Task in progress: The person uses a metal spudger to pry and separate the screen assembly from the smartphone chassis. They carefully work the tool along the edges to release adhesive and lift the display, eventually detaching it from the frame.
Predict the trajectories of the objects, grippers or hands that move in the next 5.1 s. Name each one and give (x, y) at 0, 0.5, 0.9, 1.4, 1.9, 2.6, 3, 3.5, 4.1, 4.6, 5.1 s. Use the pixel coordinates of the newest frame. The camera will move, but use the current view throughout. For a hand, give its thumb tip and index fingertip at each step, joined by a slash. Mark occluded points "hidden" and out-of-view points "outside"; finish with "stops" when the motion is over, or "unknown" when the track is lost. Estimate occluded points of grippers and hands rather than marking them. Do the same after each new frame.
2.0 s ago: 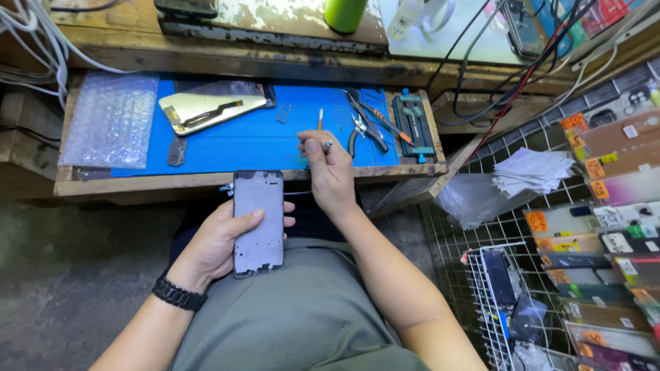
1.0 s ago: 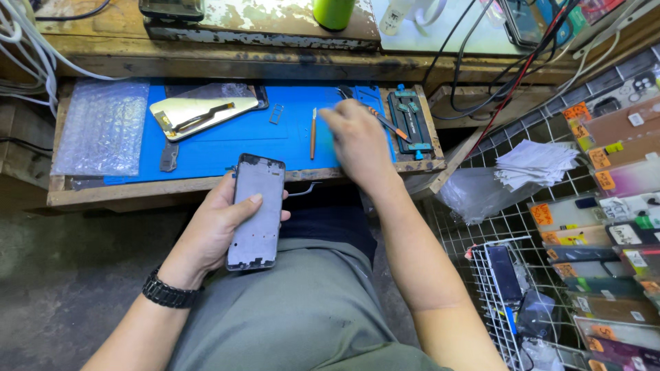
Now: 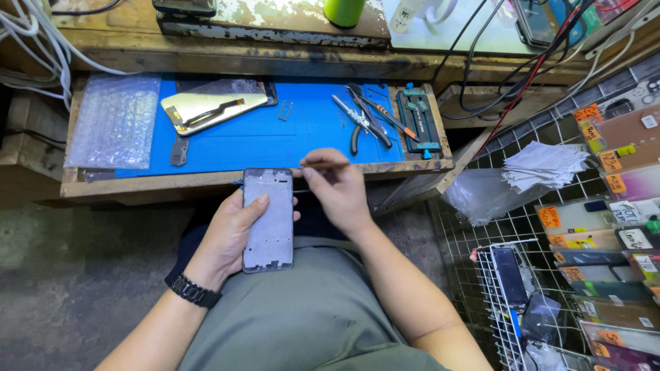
copper-handled pry blade: (322, 164) (314, 203) (313, 204) (315, 206) (314, 206) (318, 200) (316, 199) (317, 196) (302, 167) (306, 169) (324, 179)
right hand: (310, 169)/(312, 157) (298, 191)/(303, 186) (296, 192)/(305, 189) (298, 191)/(305, 191) (295, 188)/(300, 189) (303, 185)/(308, 186) (303, 185)/(308, 186) (302, 183)/(305, 180) (292, 173)/(288, 159) (300, 177)/(296, 169) (312, 177)/(305, 163)

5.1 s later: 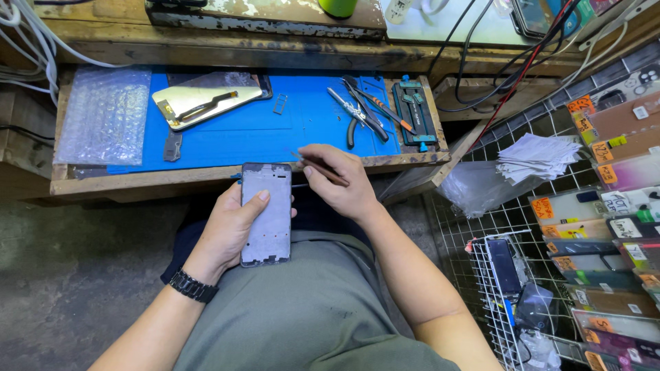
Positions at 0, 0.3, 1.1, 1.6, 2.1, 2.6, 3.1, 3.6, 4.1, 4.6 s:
copper-handled pry blade: (321, 169) (315, 179) (317, 178) (313, 179) (318, 180) (316, 180) stops
right hand: (308, 170)/(300, 155) (303, 180)/(298, 170) (305, 177)/(300, 170) (299, 179)/(295, 171) (304, 178)/(300, 170) (302, 178)/(298, 170) stops

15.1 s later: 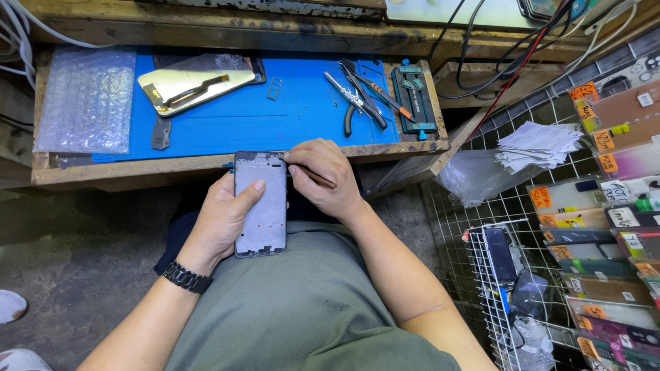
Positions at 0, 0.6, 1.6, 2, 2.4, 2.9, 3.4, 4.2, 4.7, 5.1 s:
right hand: (293, 170)/(289, 160) (293, 170)/(290, 160) (293, 170)/(290, 160) (293, 168)/(290, 160) (293, 168)/(290, 161) (300, 161)/(297, 156) (299, 163)/(298, 160) (293, 163)/(294, 158) (284, 164)/(282, 157) (281, 164)/(279, 157)

